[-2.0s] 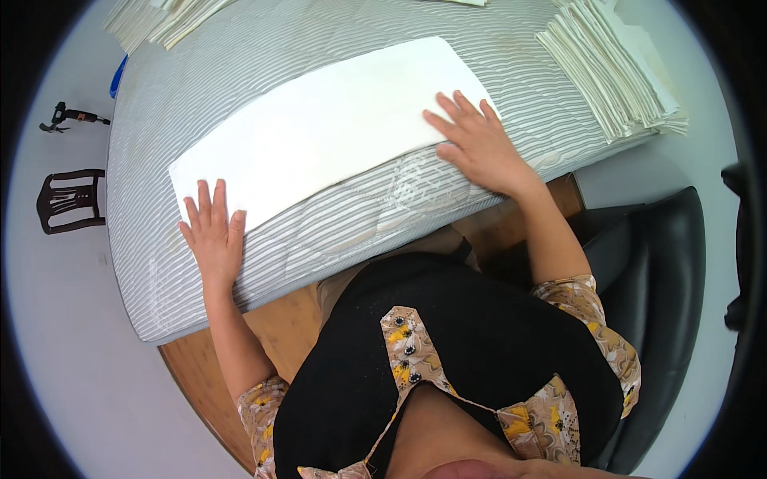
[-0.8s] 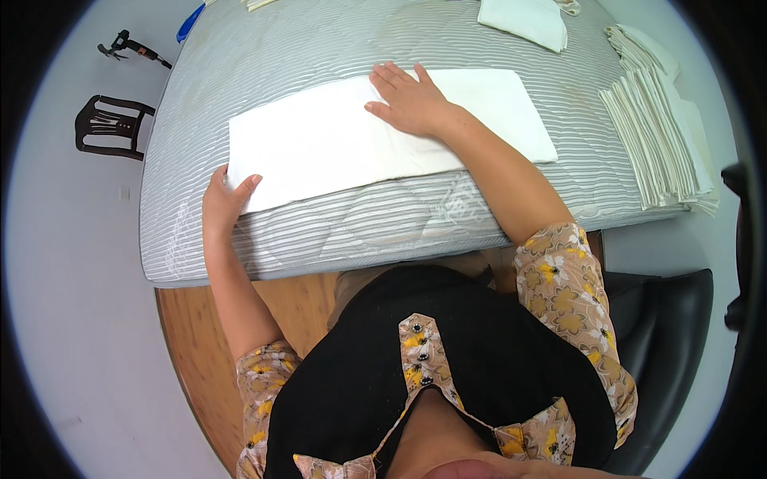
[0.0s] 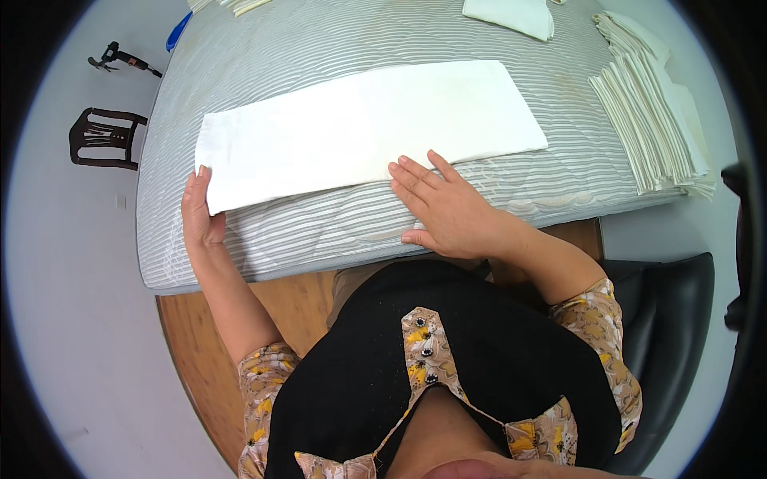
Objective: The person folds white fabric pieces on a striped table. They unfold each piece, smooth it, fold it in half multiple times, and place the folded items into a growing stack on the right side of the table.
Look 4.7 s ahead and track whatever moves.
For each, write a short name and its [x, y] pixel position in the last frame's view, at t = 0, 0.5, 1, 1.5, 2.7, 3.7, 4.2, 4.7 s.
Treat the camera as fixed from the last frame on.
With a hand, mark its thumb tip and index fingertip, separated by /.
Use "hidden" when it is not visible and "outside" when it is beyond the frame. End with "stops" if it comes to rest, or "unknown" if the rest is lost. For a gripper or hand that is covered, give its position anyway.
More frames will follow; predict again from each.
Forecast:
white fabric piece: [374, 129] [373, 114] [442, 106] [450, 109] [456, 118] [444, 118] [504, 100] [654, 23]
left hand: [204, 164]/[209, 158] [197, 32]/[228, 13] [366, 67]/[366, 61] [376, 65]/[376, 64] [422, 119]/[425, 89] [407, 120]/[390, 84] [386, 132]/[378, 94] [383, 135]/[376, 101]
right hand: [403, 233]/[398, 182] [414, 66]/[397, 74] [499, 77]/[477, 72] [441, 146]/[417, 141] [536, 131]/[543, 127] [497, 111]/[515, 104] [561, 73]/[545, 65] unknown

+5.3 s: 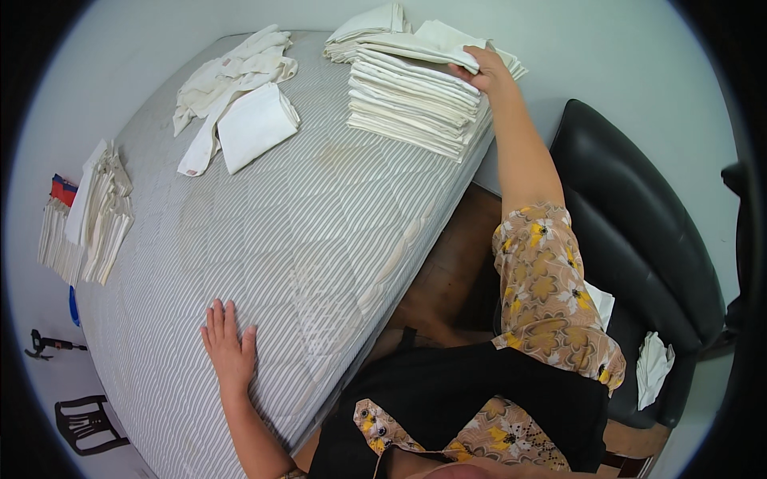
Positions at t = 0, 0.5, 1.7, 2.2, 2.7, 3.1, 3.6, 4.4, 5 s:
white fabric piece: [419, 48] [430, 58] [487, 47] [535, 59] [486, 60] [429, 61] [405, 62] stops
right hand: [461, 48]/[466, 46] [472, 69]/[483, 47] [544, 11]/[553, 0] [588, 11]/outside [480, 3]/outside [405, 36]/[405, 35] [379, 31]/[379, 35] [392, 52]/[395, 50] [392, 57]/[391, 55]

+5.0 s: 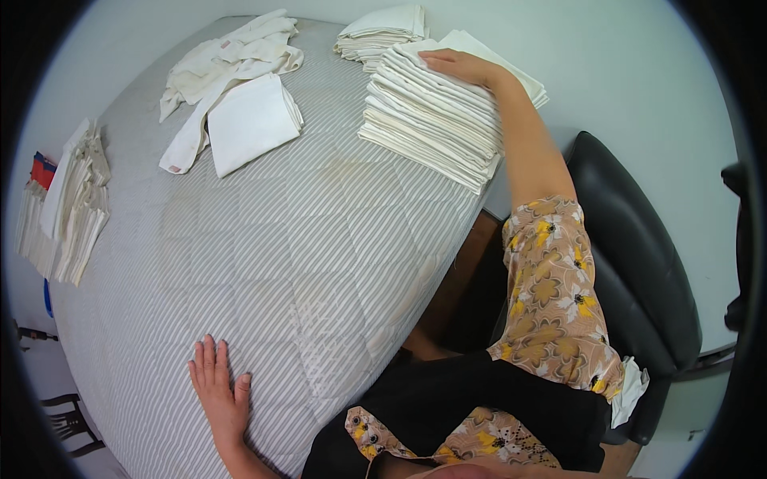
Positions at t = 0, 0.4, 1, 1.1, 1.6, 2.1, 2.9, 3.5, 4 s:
white fabric piece: [441, 72] [453, 83] stops
white fabric piece: [253, 123] [253, 123] [253, 123] [253, 123] [253, 123] [253, 123] [251, 122] [219, 248] [217, 277]
left hand: [248, 371]/[221, 344] [248, 372]/[221, 343] [242, 375]/[219, 343] [242, 375]/[219, 343] [244, 373]/[221, 342] [251, 374]/[228, 343] [261, 380]/[233, 349] [235, 372]/[192, 337] [200, 363]/[197, 348]
right hand: [421, 61]/[415, 56] [407, 115]/[397, 79] [404, 104]/[400, 71] [426, 85]/[427, 60] [469, 114]/[474, 93] [376, 124]/[378, 95] [283, 97]/[292, 94] [253, 349]/[247, 350] [253, 364]/[246, 357]

